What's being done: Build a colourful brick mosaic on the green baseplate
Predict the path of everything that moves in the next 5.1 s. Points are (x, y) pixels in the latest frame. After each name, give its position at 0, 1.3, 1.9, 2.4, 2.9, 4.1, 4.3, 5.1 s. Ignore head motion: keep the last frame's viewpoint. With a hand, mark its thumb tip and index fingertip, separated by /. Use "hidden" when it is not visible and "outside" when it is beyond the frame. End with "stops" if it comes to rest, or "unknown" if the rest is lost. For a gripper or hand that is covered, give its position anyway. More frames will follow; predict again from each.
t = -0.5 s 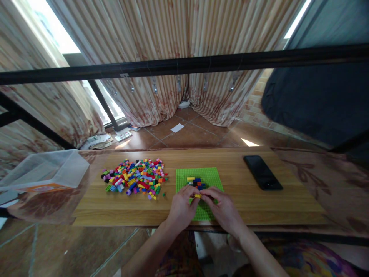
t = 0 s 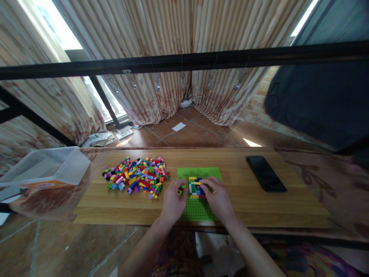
left hand: (185, 190)/(188, 185) (189, 181)/(193, 176) (191, 180)/(195, 176) (195, 178)/(197, 179) (193, 178)/(196, 177) (103, 189)/(106, 184) stops
right hand: (202, 184)/(199, 184) (204, 179)/(201, 180) (202, 179)/(199, 180) (201, 180)/(199, 180) (209, 180)/(206, 175) (161, 200)/(157, 201) (153, 200)/(149, 200) (161, 193)/(158, 192)

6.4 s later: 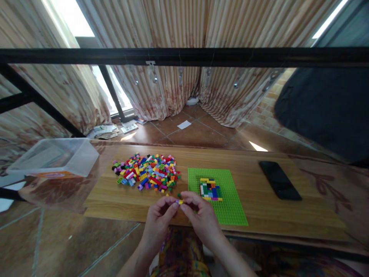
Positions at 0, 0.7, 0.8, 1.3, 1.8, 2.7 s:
small lilac brick: (177, 202) (188, 204) (187, 205) (171, 203) (183, 199) (208, 178)
small yellow brick: (181, 202) (191, 204) (190, 204) hidden hidden hidden
left hand: (179, 205)/(179, 204) (191, 208)/(190, 209) (191, 208)/(190, 209) (174, 204)/(174, 203) (187, 203)/(187, 201) (175, 192)/(178, 190)
right hand: (182, 205)/(179, 196) (191, 204)/(188, 206) (191, 204)/(188, 207) (182, 192)/(177, 195) (185, 200)/(181, 200) (210, 177)/(207, 180)

